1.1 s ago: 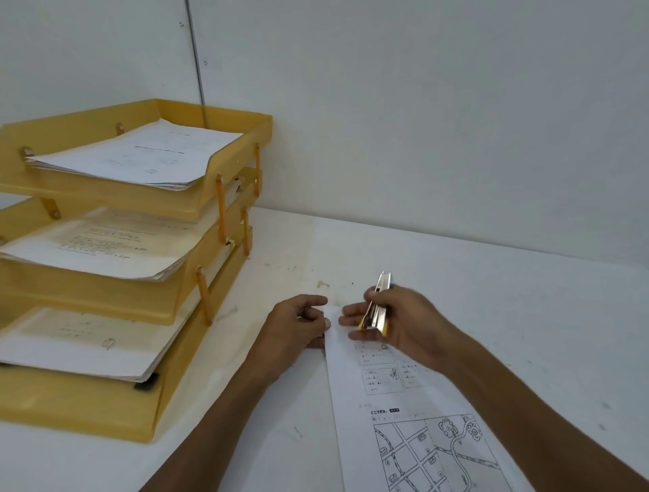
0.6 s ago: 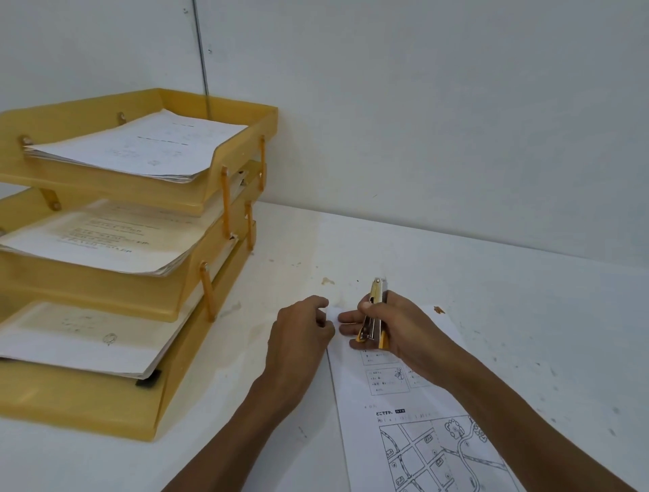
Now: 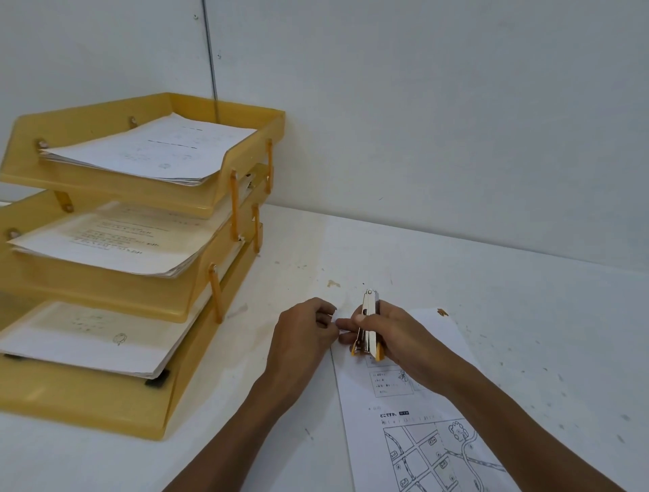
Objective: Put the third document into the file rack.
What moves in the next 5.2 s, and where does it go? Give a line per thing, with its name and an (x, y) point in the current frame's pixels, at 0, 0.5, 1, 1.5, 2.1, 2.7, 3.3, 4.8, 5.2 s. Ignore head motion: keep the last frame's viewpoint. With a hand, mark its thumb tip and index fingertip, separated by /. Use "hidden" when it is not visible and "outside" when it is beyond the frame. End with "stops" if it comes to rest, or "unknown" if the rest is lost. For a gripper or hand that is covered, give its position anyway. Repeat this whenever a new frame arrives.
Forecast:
small metal stapler with orange tips: (369, 326) (379, 271) (357, 282) (352, 289) (353, 292) (354, 293) (350, 295) (516, 330) (516, 330)
white document with printed map: (421, 416) (422, 412) (423, 413) (423, 414) (424, 415) (424, 416) (429, 419) (415, 382) (425, 407)
left hand: (331, 321)/(331, 306) (335, 318)/(333, 308) (338, 319)/(333, 308) (338, 320)/(326, 309) (337, 321)/(328, 313) (340, 317)/(335, 303) (355, 324)/(339, 306) (346, 291)/(357, 283) (384, 334)/(392, 296)
right hand: (355, 315)/(349, 319) (368, 268)/(363, 263) (349, 289)/(348, 282) (346, 293)/(344, 287) (347, 297)/(345, 290) (346, 298)/(346, 292) (342, 301)/(341, 299) (450, 322)/(450, 308) (418, 301)/(396, 314)

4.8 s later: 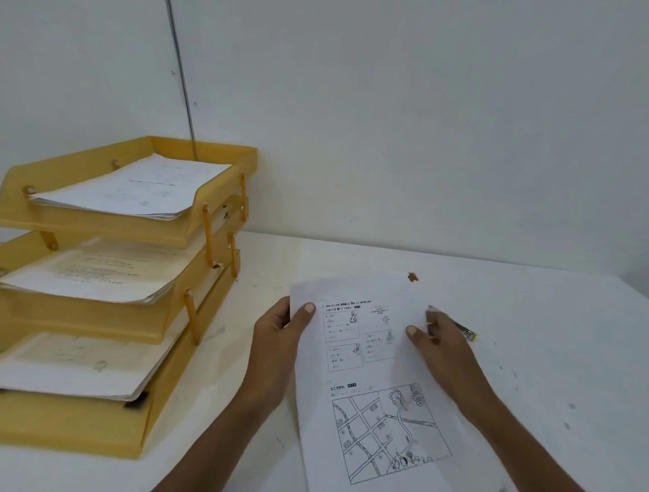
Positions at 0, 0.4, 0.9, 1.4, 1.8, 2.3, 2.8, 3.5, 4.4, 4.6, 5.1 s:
white document with printed map: (377, 385) (380, 404) (374, 409) (375, 410) (368, 381) (383, 251) (363, 274) (111, 155) (130, 175) (141, 174) (138, 177)
left hand: (311, 306)/(320, 298) (343, 341)/(348, 306) (321, 349)/(340, 313) (331, 346)/(341, 315) (316, 320)/(324, 294) (306, 242)/(308, 228) (294, 300)/(310, 286) (46, 181)/(60, 142) (85, 210)/(88, 189) (101, 208)/(83, 182) (70, 201)/(84, 185)
right hand: (409, 328)/(409, 316) (371, 309)/(353, 323) (362, 349)/(352, 351) (361, 340)/(356, 354) (390, 337)/(387, 330) (426, 261)/(420, 246) (394, 312)/(390, 291) (161, 192)/(150, 172) (136, 203)/(134, 194) (132, 211)/(155, 208) (139, 212)/(172, 189)

